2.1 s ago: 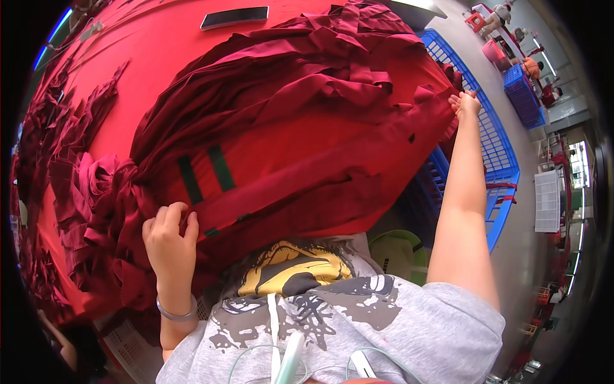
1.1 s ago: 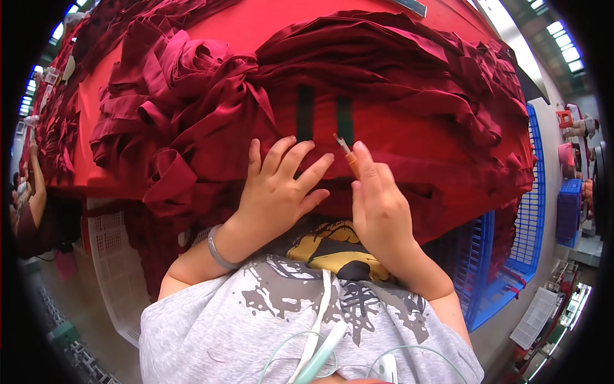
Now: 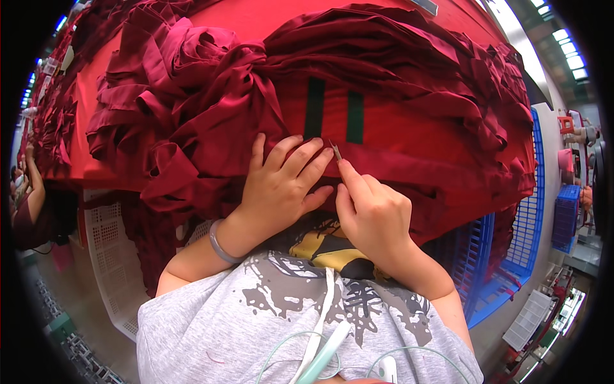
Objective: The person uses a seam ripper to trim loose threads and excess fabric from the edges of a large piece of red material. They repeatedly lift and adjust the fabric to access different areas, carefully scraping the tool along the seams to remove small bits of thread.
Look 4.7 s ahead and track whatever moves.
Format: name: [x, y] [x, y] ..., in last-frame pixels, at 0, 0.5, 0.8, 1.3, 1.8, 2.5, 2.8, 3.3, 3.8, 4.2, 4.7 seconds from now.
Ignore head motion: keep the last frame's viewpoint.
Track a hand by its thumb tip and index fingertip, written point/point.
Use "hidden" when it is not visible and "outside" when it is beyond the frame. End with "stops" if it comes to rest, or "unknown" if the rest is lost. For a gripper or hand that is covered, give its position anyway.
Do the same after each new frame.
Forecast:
orange-handled seam ripper: [340, 159] [345, 156] [350, 152] [354, 145] [372, 133] [399, 160] [403, 170] [364, 186] [372, 187] [362, 183] [462, 112]
dark red satin strip: [355, 159] [359, 158] [344, 159] [345, 160] [350, 154] [355, 173] [355, 183] [345, 188] [349, 195] [336, 206] hidden
left hand: [324, 188]/[328, 152] [327, 188]/[331, 153] [325, 187]/[332, 152] [324, 187]/[330, 153] [321, 188]/[330, 153] [339, 182]/[333, 169] [334, 188]/[326, 175] [336, 201]/[337, 189] [339, 206]/[332, 194] [316, 219]/[295, 213] [126, 124]/[104, 105]
right hand: [347, 186]/[348, 161] [354, 183]/[351, 161] [353, 174]/[355, 150] [357, 175]/[357, 149] [377, 152]/[381, 122] [372, 143]/[374, 142] [376, 165]/[380, 156] [354, 184]/[352, 181] [358, 195]/[357, 191] [349, 186]/[355, 182] [461, 110]/[467, 96]

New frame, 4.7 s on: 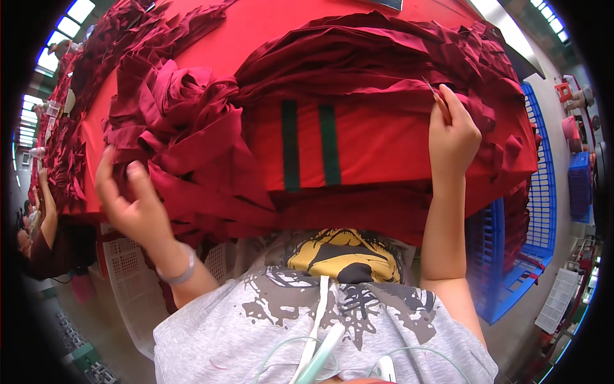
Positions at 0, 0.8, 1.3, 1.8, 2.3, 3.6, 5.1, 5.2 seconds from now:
orange-handled seam ripper: [440, 102] [532, 110] [366, 185] [515, 123] [540, 141] hidden hidden hidden
dark red satin strip: [369, 92] [372, 76] [345, 131] [365, 123] [372, 151] [393, 145] [382, 165] [372, 165]
left hand: [131, 161]/[110, 147] [178, 88]/[192, 70] [233, 207]/[224, 194] [215, 167]/[203, 167] [208, 169]/[190, 163] [200, 159]/[194, 155] [305, 215]/[309, 173] [307, 212]/[308, 171]
right hand: [439, 99]/[442, 84] [542, 91]/[538, 76] [346, 194]/[323, 200] [523, 91]/[520, 90] [532, 120]/[533, 128] [538, 69]/[537, 66] [525, 142]/[528, 143] [522, 122]/[525, 122]

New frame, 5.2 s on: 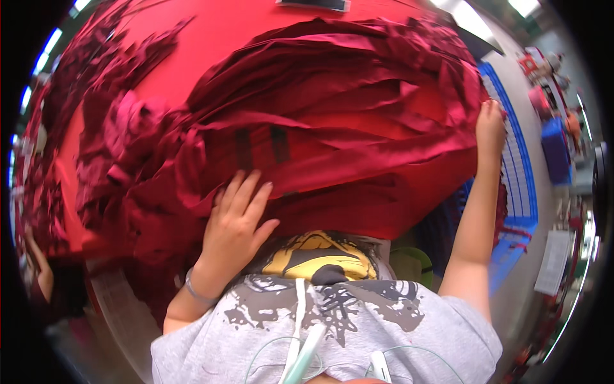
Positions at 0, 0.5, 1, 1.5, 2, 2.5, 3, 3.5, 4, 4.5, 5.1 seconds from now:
orange-handled seam ripper: hidden [295, 179] [296, 182] [297, 181] [289, 178] [283, 184] [286, 176] [291, 186] [288, 180] [272, 168] [408, 156]
dark red satin strip: [331, 168] [311, 172] [310, 174] [311, 174] [311, 174] [304, 176] [308, 176] [307, 177] [309, 176] [282, 184] [274, 227]
left hand: [273, 223]/[268, 184] [280, 214]/[282, 180] [282, 217]/[284, 181] [282, 217]/[285, 182] [282, 217]/[284, 181] [281, 218]/[271, 179] [278, 216]/[277, 181] [279, 216]/[280, 182] [276, 216]/[280, 183] [275, 216]/[278, 184] [119, 228]/[123, 234]
right hand: [482, 102]/[486, 101] [315, 207]/[301, 183] [313, 207]/[300, 183] [310, 208]/[300, 182] [307, 202]/[295, 177] [301, 211]/[288, 188] [300, 207]/[291, 178] [308, 208]/[295, 186] [303, 204]/[292, 182] [283, 169]/[279, 164] [446, 136]/[456, 166]

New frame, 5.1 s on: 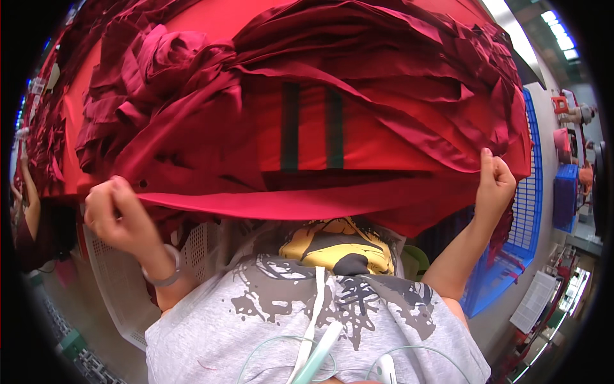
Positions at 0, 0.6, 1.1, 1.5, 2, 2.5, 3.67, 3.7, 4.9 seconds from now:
orange-handled seam ripper: [447, 157] [507, 174] hidden hidden hidden [334, 155] [319, 156] [318, 155] [327, 148]
dark red satin strip: hidden [397, 133] [392, 130] [377, 153] [378, 152] [351, 153] [344, 153] stops
left hand: [119, 179]/[123, 186] [326, 109]/[326, 102] [233, 132]/[212, 131] [245, 147]/[233, 145] [283, 185]/[293, 154] [299, 198]/[301, 150] [308, 189]/[306, 150] [308, 189]/[306, 150] [302, 189]/[311, 155]
right hand: [487, 148]/[489, 179] [494, 166]/[493, 169] [557, 141]/[554, 130] [533, 151]/[530, 152] [516, 145]/[517, 149] [348, 188]/[340, 155] [326, 186]/[322, 159] [325, 183]/[321, 157] [333, 179]/[332, 152]

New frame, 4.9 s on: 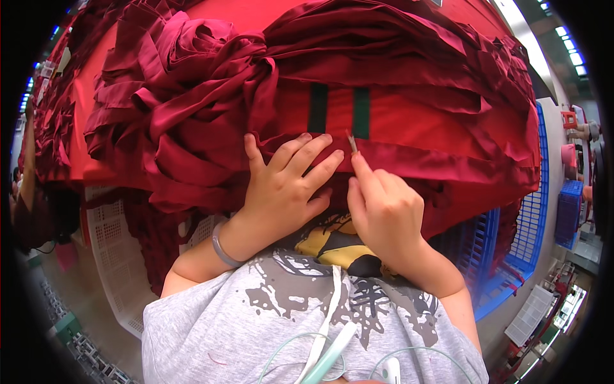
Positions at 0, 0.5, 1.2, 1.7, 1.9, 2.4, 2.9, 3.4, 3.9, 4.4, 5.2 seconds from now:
orange-handled seam ripper: [354, 151] [355, 160] [340, 122] [457, 158] [489, 172] hidden hidden hidden hidden [366, 159] [356, 151]
dark red satin strip: [370, 156] [361, 156] [346, 157] [324, 188] hidden hidden hidden hidden hidden hidden hidden
dark red satin strip: hidden hidden hidden hidden hidden [409, 109] [442, 165] [391, 168] [405, 163] [386, 157] [376, 157]
right hand: [357, 182]/[358, 155] [360, 193]/[360, 164] [357, 131]/[360, 126] [467, 143]/[475, 179] [468, 153]/[455, 166] [459, 189]/[452, 211] [555, 165]/[548, 128] [540, 183]/[543, 184] [539, 164]/[538, 165] [370, 186]/[372, 152] [361, 180]/[364, 154]

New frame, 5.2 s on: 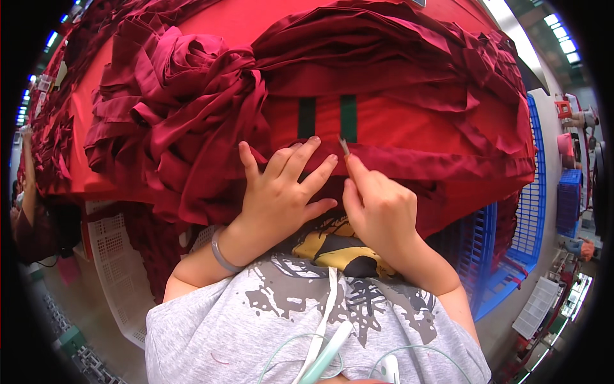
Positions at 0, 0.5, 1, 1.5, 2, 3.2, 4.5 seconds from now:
orange-handled seam ripper: [346, 155] [347, 163] [345, 166] [340, 168] [335, 163] [330, 155] [342, 131]
dark red satin strip: [366, 159] [365, 160] [366, 160] [364, 158] [362, 159] [362, 158] [337, 157]
left hand: [329, 200]/[331, 158] [328, 201]/[331, 161] [329, 202]/[333, 160] [331, 205]/[320, 154] stops
right hand: [352, 182]/[353, 157] [352, 190]/[350, 166] [349, 195]/[349, 169] [346, 195]/[345, 170] [340, 195]/[340, 166] [336, 182]/[338, 155] [354, 149]/[351, 133]

